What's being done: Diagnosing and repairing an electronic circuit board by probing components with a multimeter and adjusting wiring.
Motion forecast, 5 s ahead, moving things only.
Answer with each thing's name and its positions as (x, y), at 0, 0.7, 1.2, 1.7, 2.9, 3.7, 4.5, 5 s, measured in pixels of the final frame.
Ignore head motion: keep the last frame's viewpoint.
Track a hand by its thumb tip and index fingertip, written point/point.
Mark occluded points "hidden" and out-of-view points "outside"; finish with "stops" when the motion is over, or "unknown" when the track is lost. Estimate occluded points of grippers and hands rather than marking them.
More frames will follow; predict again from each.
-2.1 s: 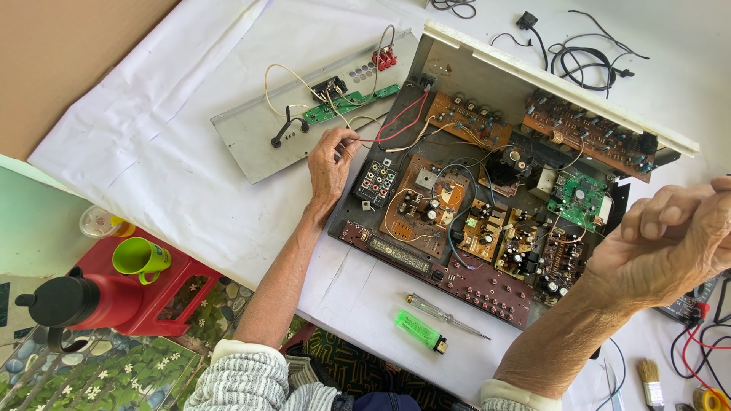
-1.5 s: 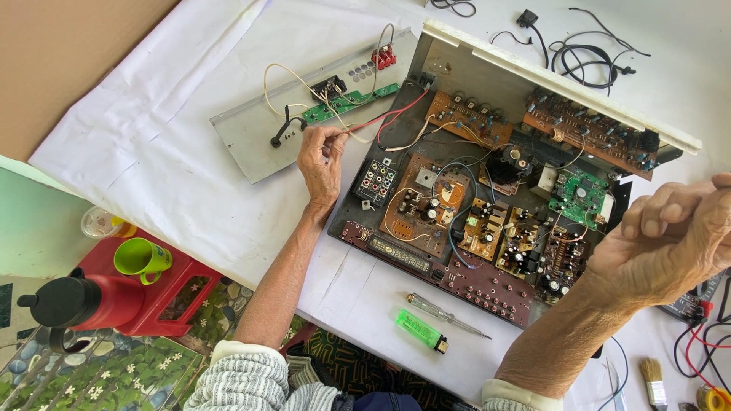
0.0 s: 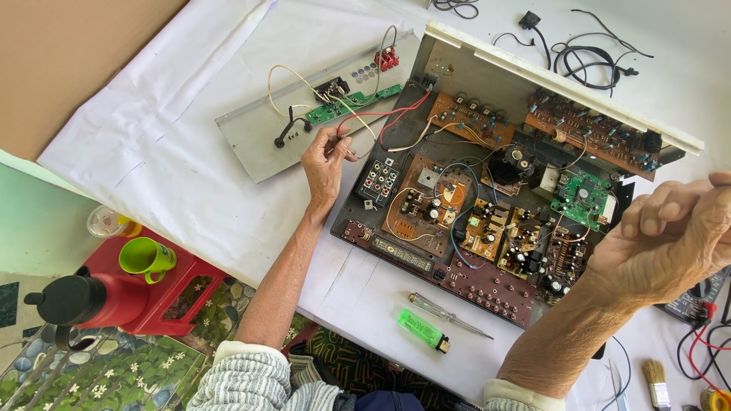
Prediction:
red wire: (379, 114) (376, 101) (386, 112) (391, 116) stops
cream wire: (367, 127) (384, 116) (395, 124) (398, 130) (401, 133) (403, 132) (412, 128) (413, 128)
left hand: (347, 138)/(348, 134) (334, 135)/(337, 132) (356, 141)/(362, 138) (362, 144)/(363, 136) (363, 146)/(357, 150) (363, 145)/(358, 148) (368, 145)/(364, 148) (369, 148)/(368, 148)
right hand: (721, 195)/(712, 188) (723, 198)/(711, 190) (729, 197)/(708, 188) (724, 194)/(699, 185) (669, 179)/(653, 178) (586, 164)/(576, 168) (553, 166)/(547, 166) (551, 167)/(546, 167)

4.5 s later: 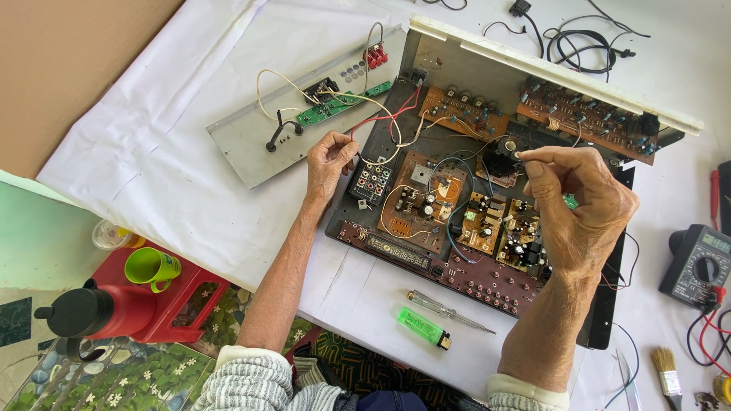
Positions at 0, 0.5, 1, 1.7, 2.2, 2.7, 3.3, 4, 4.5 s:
right hand: (534, 157)/(529, 158) (533, 158)/(527, 159) (529, 159)/(524, 159) (518, 158)/(513, 159) (524, 158)/(516, 159) (521, 158)/(514, 158) (519, 160)/(513, 160) (514, 158)/(508, 161) (514, 158)/(506, 161)

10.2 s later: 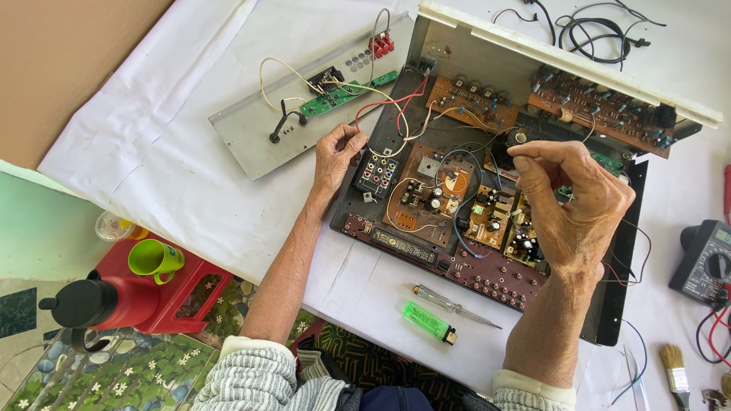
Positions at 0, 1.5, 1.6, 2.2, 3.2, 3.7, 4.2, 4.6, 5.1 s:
right hand: (523, 152)/(517, 155) (519, 155)/(510, 157) (519, 154)/(510, 157) (513, 154)/(505, 157) (511, 155)/(503, 158) (506, 157)/(499, 158) stops

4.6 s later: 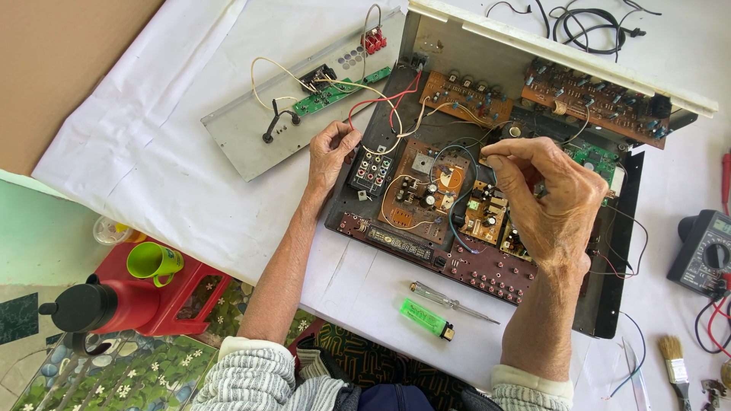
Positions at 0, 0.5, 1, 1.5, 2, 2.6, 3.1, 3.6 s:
right hand: (495, 152)/(487, 155) (494, 153)/(486, 157) (488, 154)/(484, 155) (487, 153)/(484, 156) (491, 152)/(484, 154) (503, 148)/(498, 154) (499, 153)/(495, 158) (507, 145)/(502, 153)

